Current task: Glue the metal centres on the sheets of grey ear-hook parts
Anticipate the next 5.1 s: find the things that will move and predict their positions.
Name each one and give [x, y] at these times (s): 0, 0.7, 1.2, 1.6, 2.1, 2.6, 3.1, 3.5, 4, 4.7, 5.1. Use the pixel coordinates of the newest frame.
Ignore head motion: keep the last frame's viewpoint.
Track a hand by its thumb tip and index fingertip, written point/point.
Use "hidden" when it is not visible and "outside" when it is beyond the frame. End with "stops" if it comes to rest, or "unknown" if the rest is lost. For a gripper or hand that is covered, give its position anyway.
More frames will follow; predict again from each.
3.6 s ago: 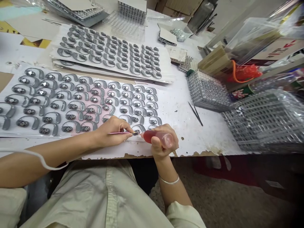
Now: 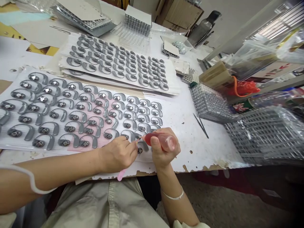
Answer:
red glue squeeze bottle: [159, 141] [159, 141] [160, 140] [161, 141] [162, 142] [166, 144] [164, 143] stops
pink tweezers: [127, 163] [127, 164] [126, 164] [126, 163] [126, 164] [125, 163] [125, 163] [125, 163] [124, 161] [122, 152] [121, 149]
left hand: [135, 150]/[133, 151] [135, 149]/[133, 152] [135, 148]/[133, 152] [135, 148]/[134, 150] [135, 148]/[133, 151] [135, 148]/[133, 150] [136, 148]/[132, 150] [135, 147]/[132, 150] [134, 145]/[135, 149] [132, 144]/[136, 146] [133, 143]/[135, 145]
right hand: [152, 136]/[156, 135] [151, 135]/[155, 135] [153, 135]/[155, 135] [153, 136]/[157, 135] [154, 136]/[158, 137] [160, 138]/[160, 138] [157, 137]/[160, 137] [157, 137]/[160, 137] [156, 138]/[159, 139] stops

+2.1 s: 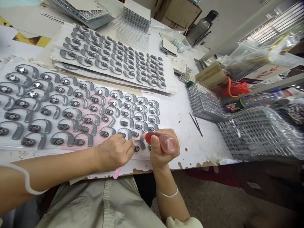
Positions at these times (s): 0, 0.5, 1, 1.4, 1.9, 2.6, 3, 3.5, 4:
pink tweezers: [123, 162] [122, 162] [122, 162] [122, 161] [121, 159] [119, 151] [118, 147] [117, 146] [118, 144]
left hand: [132, 146]/[130, 149] [132, 146]/[130, 149] [133, 146]/[129, 149] [132, 145]/[129, 149] [131, 143]/[132, 147] [129, 142]/[133, 145] [130, 141]/[133, 143] stops

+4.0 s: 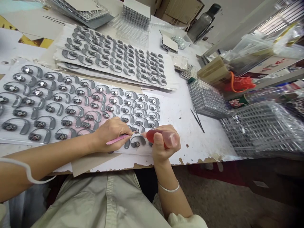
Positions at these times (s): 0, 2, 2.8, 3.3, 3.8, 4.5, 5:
red glue squeeze bottle: [161, 137] hidden [182, 113] [180, 122] [192, 116] [188, 113] [193, 115]
pink tweezers: [119, 139] [118, 134] [131, 142] [124, 134] [140, 149] [136, 153] [138, 134]
left hand: [130, 136]/[132, 138] [133, 135]/[135, 136] [138, 132]/[142, 133] [136, 131]/[138, 130] [135, 146]/[135, 143] [131, 151]/[131, 145] [133, 133]/[133, 128]

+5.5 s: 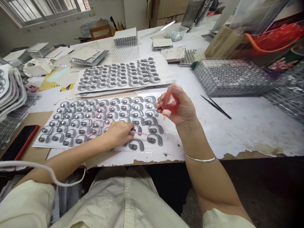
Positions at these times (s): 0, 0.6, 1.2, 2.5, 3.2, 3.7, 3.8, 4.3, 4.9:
red glue squeeze bottle: [171, 101] [169, 102] [167, 102] [167, 100] [170, 94] [173, 93] [174, 92] [164, 98] [144, 112]
pink tweezers: [136, 133] [136, 133] [137, 133] [108, 103] [121, 126] [122, 126] [121, 128] [120, 132] [120, 142]
left hand: [130, 133]/[131, 129] [131, 132]/[132, 130] [133, 132]/[135, 128] [116, 104]/[125, 105] [128, 123]/[134, 120] [127, 125]/[132, 123] [127, 125]/[132, 122] [128, 129]/[133, 125] [129, 129]/[132, 129]
right hand: [175, 82]/[168, 92] [172, 84]/[165, 92] [171, 85]/[167, 94] [172, 82]/[163, 99] [178, 73]/[170, 89] [184, 75]/[178, 90] [184, 74]/[178, 90] [169, 81]/[167, 95] [138, 111]/[141, 109]

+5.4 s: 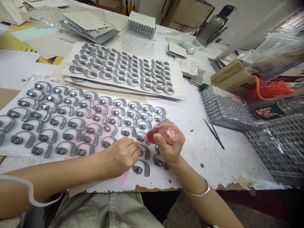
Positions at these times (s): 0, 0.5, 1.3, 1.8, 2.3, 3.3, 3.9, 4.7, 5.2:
red glue squeeze bottle: [161, 135] [161, 136] [163, 136] [164, 137] [164, 138] [198, 151] [167, 158] [163, 161] [161, 164]
pink tweezers: [128, 169] [127, 170] [127, 169] [127, 167] [125, 167] [125, 157] stops
left hand: [139, 149]/[138, 152] [139, 148]/[137, 152] [139, 149]/[139, 150] [139, 150]/[139, 151] [138, 150]/[139, 152] [135, 148]/[140, 151] stops
right hand: [153, 133]/[156, 129] [152, 134]/[156, 130] [153, 134]/[156, 131] [152, 136]/[157, 132] [153, 134]/[159, 134] [192, 147]/[199, 132] [156, 153]/[164, 147] [150, 154]/[159, 148] [148, 157]/[157, 150]

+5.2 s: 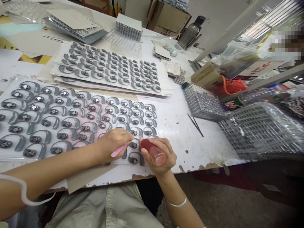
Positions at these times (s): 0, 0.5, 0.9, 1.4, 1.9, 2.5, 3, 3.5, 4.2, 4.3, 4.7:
red glue squeeze bottle: [153, 151] [154, 150] [155, 150] [155, 148] [154, 147] [155, 147] [154, 146] [154, 146] [192, 100] [181, 105] [175, 115]
pink tweezers: [122, 148] [121, 145] [121, 143] [120, 142] [120, 141] [120, 138] [120, 136] [119, 135] [124, 131] [128, 133] [129, 138]
left hand: [130, 140]/[135, 142] [130, 140]/[135, 141] [130, 139]/[135, 141] [130, 139]/[135, 141] [131, 139]/[135, 141] [129, 137]/[135, 140] [130, 136]/[134, 137] [130, 136]/[134, 136] [135, 130]/[139, 127] [137, 128]/[141, 127] [134, 129]/[141, 127]
right hand: [142, 147]/[150, 140] [142, 146]/[151, 139] [144, 147]/[151, 140] [145, 145]/[151, 139] [145, 145]/[151, 137] [146, 144]/[151, 138] [144, 144]/[149, 137] [145, 144]/[151, 137] [199, 95]/[185, 94] [191, 98]/[178, 99] [174, 110]/[172, 111]

